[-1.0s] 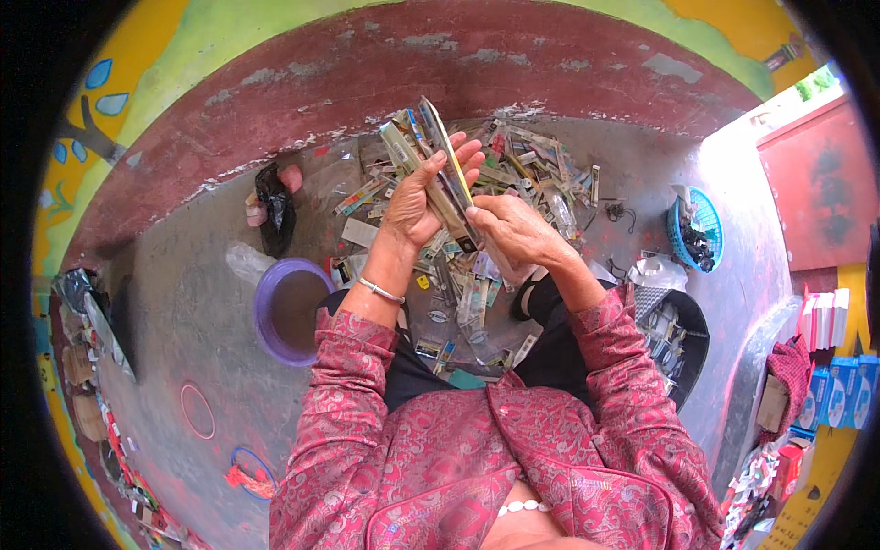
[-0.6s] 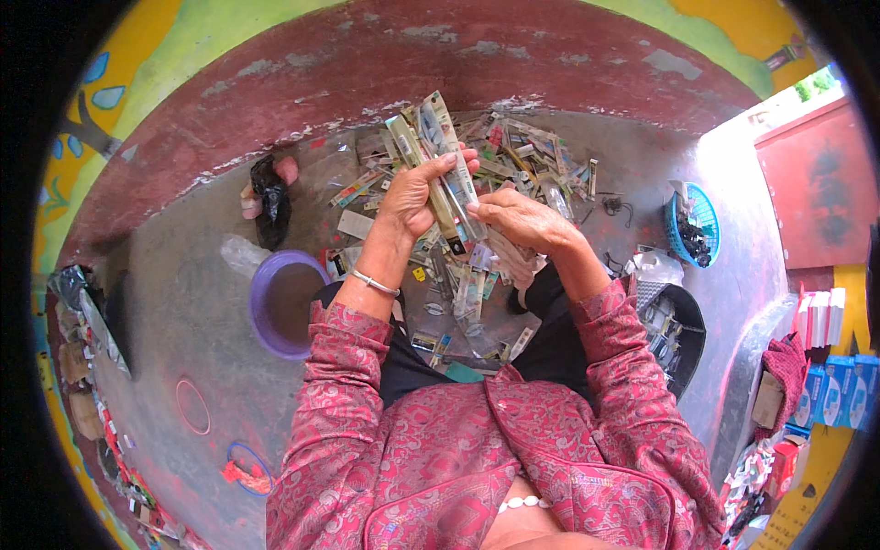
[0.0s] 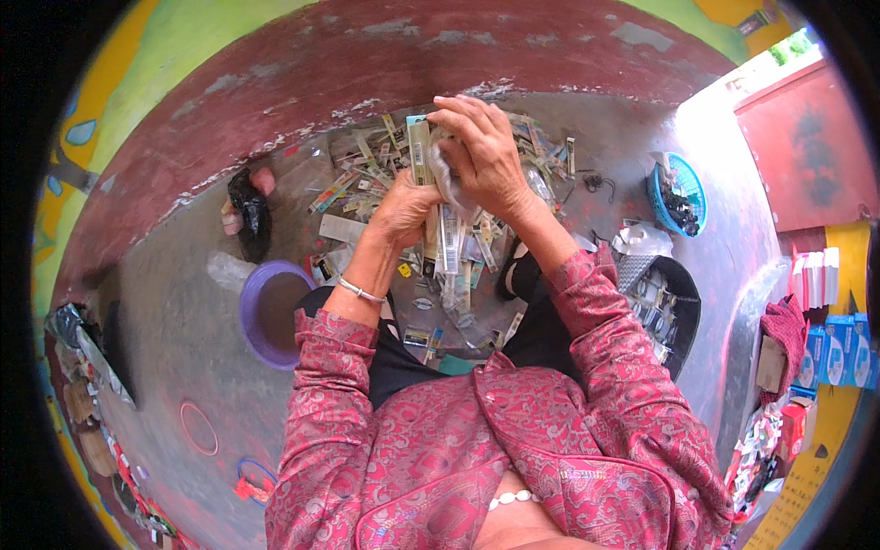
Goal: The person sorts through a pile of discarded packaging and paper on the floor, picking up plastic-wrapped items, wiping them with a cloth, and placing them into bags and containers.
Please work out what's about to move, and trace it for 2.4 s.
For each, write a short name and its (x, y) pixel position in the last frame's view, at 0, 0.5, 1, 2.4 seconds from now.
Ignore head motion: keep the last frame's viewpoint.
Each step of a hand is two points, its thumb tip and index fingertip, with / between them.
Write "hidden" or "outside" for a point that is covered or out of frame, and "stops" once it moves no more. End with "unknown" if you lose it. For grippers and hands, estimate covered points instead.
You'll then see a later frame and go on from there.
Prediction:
bundle of long plastic-wrapped packages: (433, 195) (440, 206) (432, 190) (428, 176)
white wiping cloth: (447, 175) (448, 164) (554, 130) (495, 245)
left hand: (459, 181)/(459, 167) (468, 188)/(470, 167) (447, 174)/(455, 159) (418, 143)/(460, 137)
right hand: (450, 141)/(441, 119) (469, 121)/(469, 106) (566, 86)/(556, 91) (442, 218)/(434, 219)

